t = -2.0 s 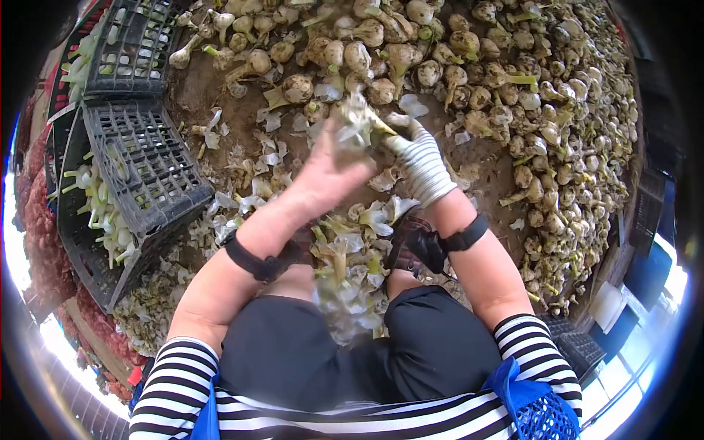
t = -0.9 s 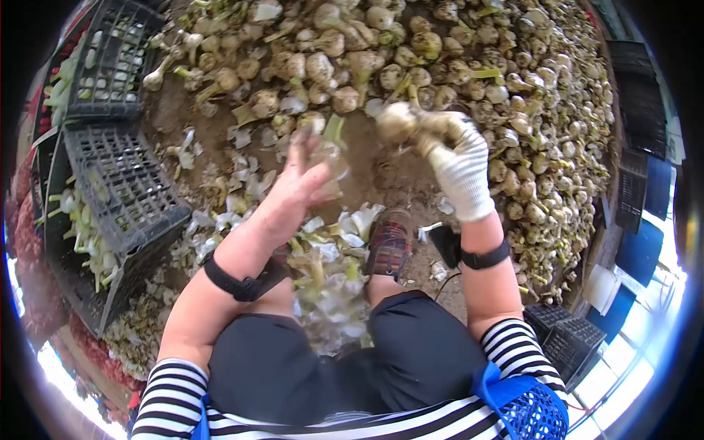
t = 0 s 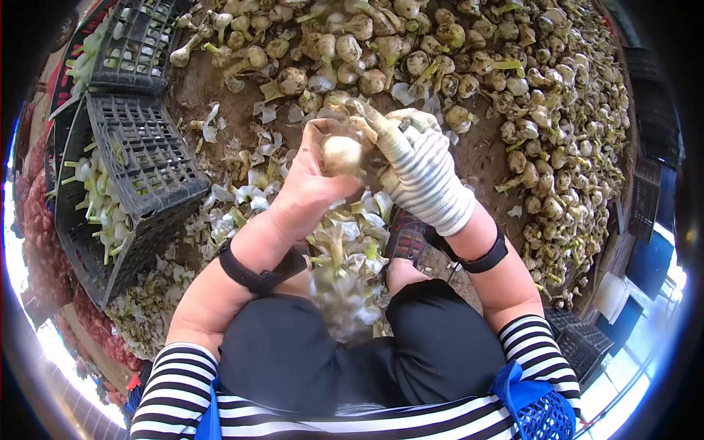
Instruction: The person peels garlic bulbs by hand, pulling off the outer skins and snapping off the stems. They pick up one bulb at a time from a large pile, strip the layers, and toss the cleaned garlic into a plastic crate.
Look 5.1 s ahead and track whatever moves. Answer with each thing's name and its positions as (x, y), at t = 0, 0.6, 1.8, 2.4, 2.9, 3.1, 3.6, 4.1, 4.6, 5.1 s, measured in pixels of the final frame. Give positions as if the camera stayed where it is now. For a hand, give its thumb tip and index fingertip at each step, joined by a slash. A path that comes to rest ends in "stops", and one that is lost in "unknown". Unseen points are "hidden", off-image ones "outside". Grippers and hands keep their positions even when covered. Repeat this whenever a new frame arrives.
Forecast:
garlic bulb with green stem: (342, 153) (344, 138) (352, 137) (349, 127) (347, 125) (349, 129) (345, 129) (346, 133) (328, 134) (342, 141)
left hand: (358, 181)/(348, 126) (345, 135)/(359, 137) (369, 163)/(350, 112) (338, 137)/(349, 110) (310, 103)/(357, 123) (338, 122)/(327, 107) (358, 143)/(338, 99) (342, 152)/(342, 137) (315, 131)/(318, 115) (332, 148)/(334, 124)
right hand: (375, 159)/(359, 108) (371, 148)/(355, 107) (374, 127)/(366, 128) (380, 135)/(357, 130) (370, 124)/(369, 110) (376, 123)/(376, 111) (381, 121)/(376, 114) (368, 155)/(366, 140) (415, 108)/(415, 95) (377, 123)/(380, 124)

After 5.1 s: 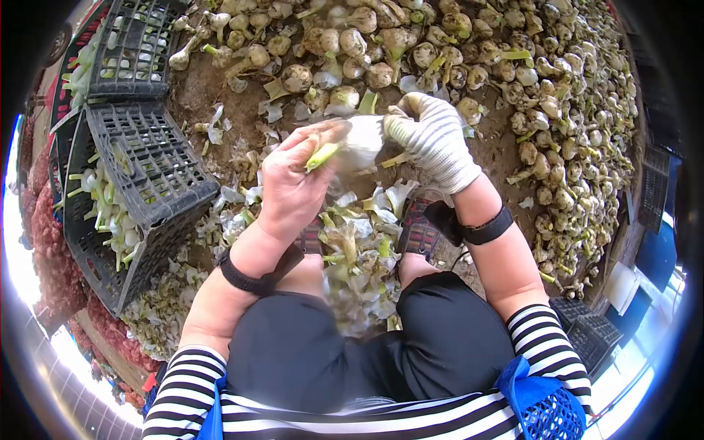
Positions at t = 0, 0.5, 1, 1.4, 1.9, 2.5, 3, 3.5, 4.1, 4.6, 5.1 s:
garlic bulb with green stem: (352, 143) (328, 120) (326, 121) (308, 111) (95, 192) hidden hidden hidden hidden hidden hidden
small garlic bulb with thin stem: (403, 157) (403, 157) (403, 157) (403, 157) (405, 142) (344, 164) (350, 160) (346, 122) (353, 122) (331, 143) (322, 131)
left hand: (342, 152)/(344, 127) (292, 122)/(307, 115) (299, 117)/(317, 111) (271, 111)/(283, 103) (331, 126)/(325, 101) (362, 182)/(356, 132) (376, 184)/(364, 131) (350, 127)/(350, 120) (340, 108)/(352, 98) (308, 101)/(341, 116) (302, 99)/(336, 104)
right hand: (387, 123)/(390, 123) (386, 115)/(384, 114) (359, 134)/(364, 135) (404, 105)/(402, 86) (398, 128)/(397, 128) (361, 136)/(354, 86) (373, 174)/(343, 128) (383, 113)/(388, 68) (387, 120)/(382, 109) (396, 109)/(382, 90) (334, 171)/(345, 155)

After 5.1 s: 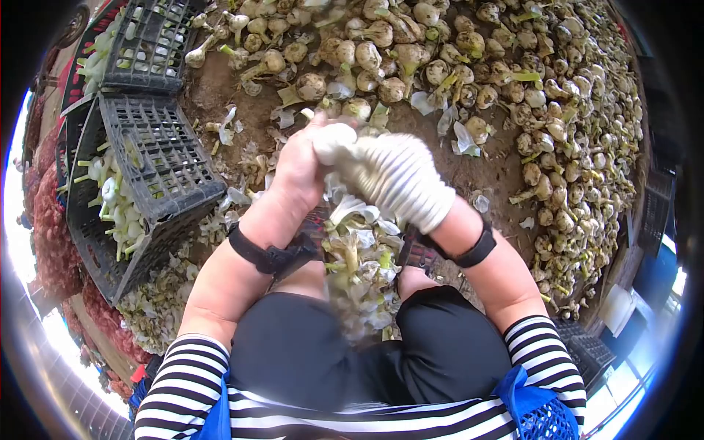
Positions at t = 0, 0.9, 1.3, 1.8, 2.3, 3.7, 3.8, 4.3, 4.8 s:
small garlic bulb with thin stem: (334, 143) (193, 92) stops
large garlic bulb with thick neck: (476, 130) (387, 119) (377, 128) (380, 141) (382, 146) (387, 134) stops
left hand: (317, 110)/(350, 117) (399, 130)/(396, 99) (401, 153)/(384, 99) (396, 162)/(386, 116) (408, 168)/(393, 121) (403, 169)/(382, 107) (398, 171)/(388, 114) (396, 159)/(373, 104) (397, 167)/(377, 110)
right hand: (344, 183)/(355, 168) (432, 121)/(436, 96) (420, 114)/(428, 67) (409, 153)/(402, 96) (405, 165)/(397, 114) (421, 146)/(405, 143) stops

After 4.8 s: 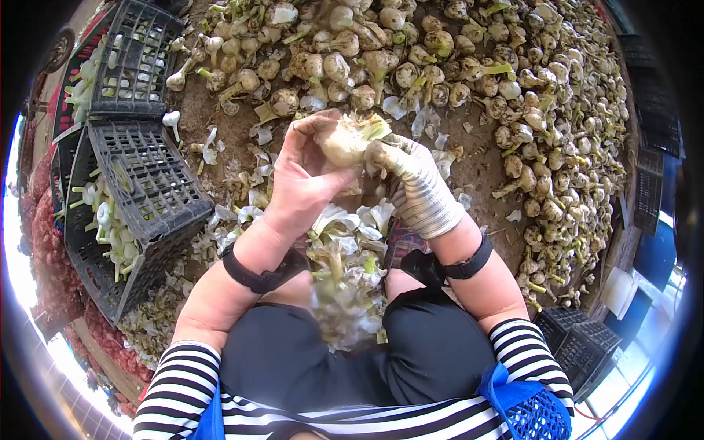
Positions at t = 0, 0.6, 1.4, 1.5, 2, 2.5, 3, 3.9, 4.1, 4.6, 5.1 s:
large garlic bulb with thick neck: (347, 143) (347, 146) (345, 142) (349, 145) (352, 149) (350, 151) (349, 158) (337, 168) (342, 165) (343, 154) (339, 140)
left hand: (358, 174)/(334, 122) (358, 174)/(334, 123) (353, 168)/(333, 117) (359, 172)/(335, 119) (351, 172)/(339, 125) (364, 183)/(339, 128) (326, 154)/(338, 128) (313, 138)/(349, 137) (312, 145)/(353, 139) (313, 142)/(343, 127) (358, 162)/(334, 126)
right hand: (376, 147)/(363, 146) (381, 143)/(365, 145) (383, 152)/(366, 149) (380, 150)/(365, 148) (385, 157)/(364, 148) (370, 158)/(359, 152) (383, 173)/(356, 167) (380, 210)/(366, 211) (391, 178)/(370, 173) (386, 152)/(387, 138) (399, 133)/(388, 121)

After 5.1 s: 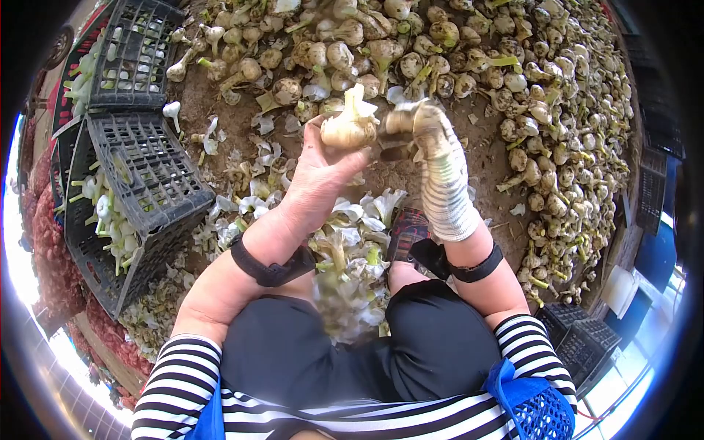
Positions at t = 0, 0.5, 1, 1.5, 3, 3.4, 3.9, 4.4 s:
large garlic bulb with thick neck: (348, 130) (362, 131) (341, 141) (29, 157) hidden hidden hidden hidden
garlic bulb with long green stem: hidden hidden hidden hidden (334, 145) (333, 157) (348, 164) (346, 134)
left hand: (367, 152)/(342, 116) (334, 121)/(357, 110) (309, 128)/(344, 124) unknown
right hand: (411, 123)/(399, 111) (398, 118)/(388, 103) (406, 115)/(374, 122) (402, 137)/(395, 148) (397, 106)/(393, 74) (373, 147)/(371, 98) (375, 170)/(354, 141) (378, 130)/(378, 97)

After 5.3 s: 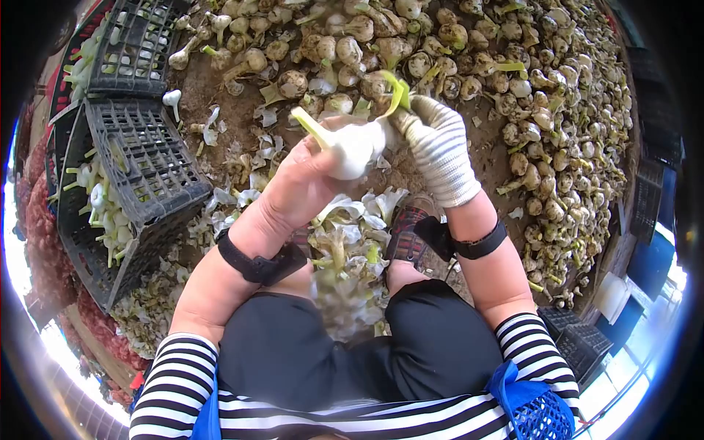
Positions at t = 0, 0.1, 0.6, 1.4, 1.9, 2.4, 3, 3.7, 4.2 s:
garlic bulb with long green stem: (349, 152) (345, 148) (312, 127) (38, 170) hidden hidden hidden hidden hidden
garlic bulb with short thick stem: (470, 88) (470, 88) (470, 88) (475, 84) (366, 114) (345, 152) (348, 162) (352, 141) (353, 158)
left hand: (338, 143)/(352, 115) (325, 127)/(358, 117) (296, 113)/(327, 103) (106, 114)/(141, 58) (388, 158)/(358, 102) (368, 177)/(350, 128) (364, 186)/(352, 138) (366, 162)/(346, 118) (312, 125)/(361, 134)
right hand: (395, 108)/(387, 105) (399, 104)/(390, 94) (356, 148)/(358, 131) (466, 91)/(482, 84) (390, 120)/(378, 119) (370, 138)/(361, 93) (374, 173)/(350, 136) (391, 122)/(383, 113) (381, 180)/(360, 164)

